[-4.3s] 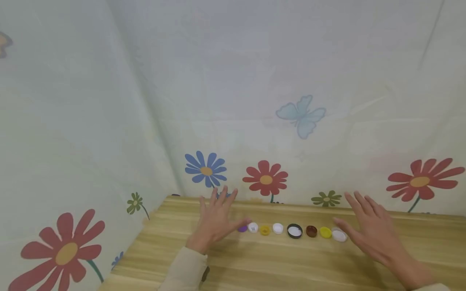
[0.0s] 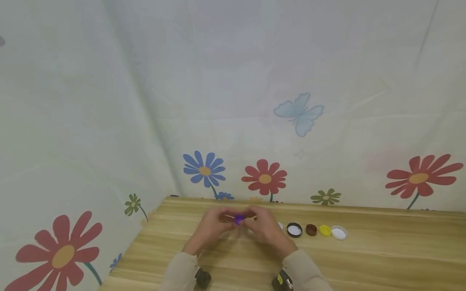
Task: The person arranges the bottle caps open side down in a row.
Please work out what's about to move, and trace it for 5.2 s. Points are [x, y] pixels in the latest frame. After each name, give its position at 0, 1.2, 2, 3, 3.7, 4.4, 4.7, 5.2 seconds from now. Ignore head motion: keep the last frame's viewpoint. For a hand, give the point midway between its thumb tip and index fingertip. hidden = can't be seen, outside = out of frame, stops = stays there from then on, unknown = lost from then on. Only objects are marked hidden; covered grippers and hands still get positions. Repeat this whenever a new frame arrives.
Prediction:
purple bottle cap: [239, 219] [238, 222] [236, 225] [234, 235] [232, 241] stops
left hand: [234, 217] [232, 219] [233, 223] [230, 236] [228, 241] [227, 241] [227, 241] [228, 232]
right hand: [236, 217] [234, 221] [234, 222] [232, 235] [230, 240] [230, 240] [229, 240] [231, 234]

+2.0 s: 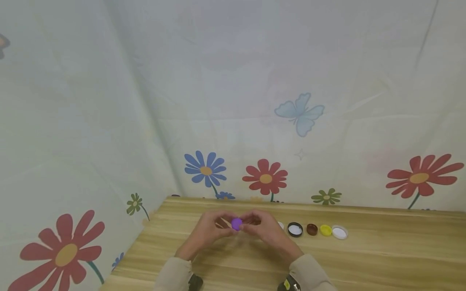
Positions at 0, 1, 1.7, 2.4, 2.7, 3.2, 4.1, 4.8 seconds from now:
purple bottle cap: [237, 224] [235, 234] [233, 240] stops
left hand: [234, 222] [231, 235] [229, 240] [228, 240] [228, 240] [229, 232] [241, 219] [244, 223]
right hand: [235, 221] [233, 234] [231, 239] [231, 239] [230, 239] [232, 233] [249, 217] [251, 224]

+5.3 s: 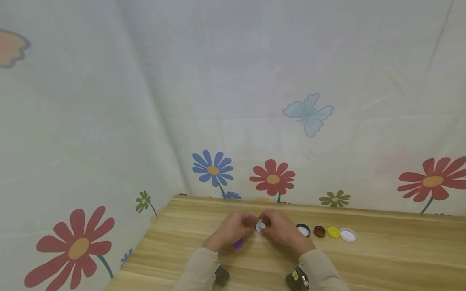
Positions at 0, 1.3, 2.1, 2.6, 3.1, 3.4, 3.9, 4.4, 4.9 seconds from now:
small white bottle cap with gray mark: [260, 226] [259, 222] [258, 221] [257, 223] [256, 226] [254, 229] [252, 234] [251, 240] [250, 241]
left hand: [251, 225] [252, 221] [252, 219] [253, 222] [251, 226] [250, 228] [247, 233] [246, 238] [244, 241]
right hand: [255, 224] [257, 221] [256, 217] [255, 221] [252, 225] [250, 228] [250, 233] [248, 239] [248, 240]

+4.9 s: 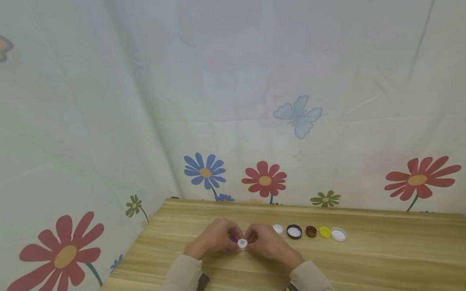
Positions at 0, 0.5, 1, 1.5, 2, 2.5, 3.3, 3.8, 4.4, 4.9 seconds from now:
left hand: [237, 243] [237, 244] [237, 245] [244, 228] [251, 224] [256, 224] [256, 228] [254, 226] stops
right hand: [241, 242] [241, 242] [242, 243] [246, 229] [256, 221] [260, 224] [260, 228] [258, 226] stops

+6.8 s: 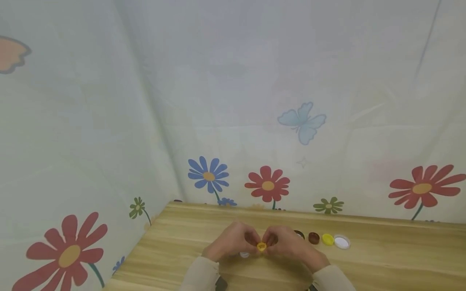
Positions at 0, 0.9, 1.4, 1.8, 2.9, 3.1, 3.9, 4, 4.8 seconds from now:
white bottle cap with red logo: hidden hidden hidden [280, 234] [276, 238] [272, 237] [271, 230] [272, 230] [273, 234]
left hand: [255, 247] [255, 250] [258, 244] [264, 236] [267, 236] [266, 235] [264, 229] [264, 228] [267, 233]
right hand: [259, 245] [259, 251] [260, 246] [270, 233] [270, 236] [268, 234] [266, 228] [267, 227] [269, 234]

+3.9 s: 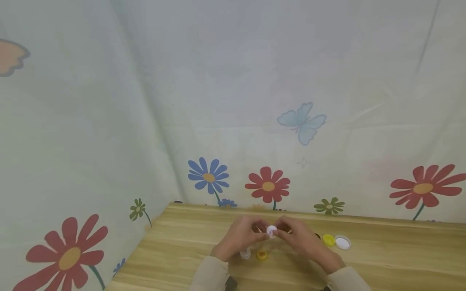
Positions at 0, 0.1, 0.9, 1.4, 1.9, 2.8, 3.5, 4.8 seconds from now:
white bottle cap with red logo: [272, 231] [272, 231] [274, 235] [275, 244] [276, 251] [276, 253] stops
left hand: [264, 230] [264, 229] [268, 233] [268, 244] [269, 249] [271, 252] [270, 241] [284, 237]
right hand: [267, 229] [267, 228] [270, 234] [272, 243] [273, 249] [274, 252] [277, 239] [292, 238]

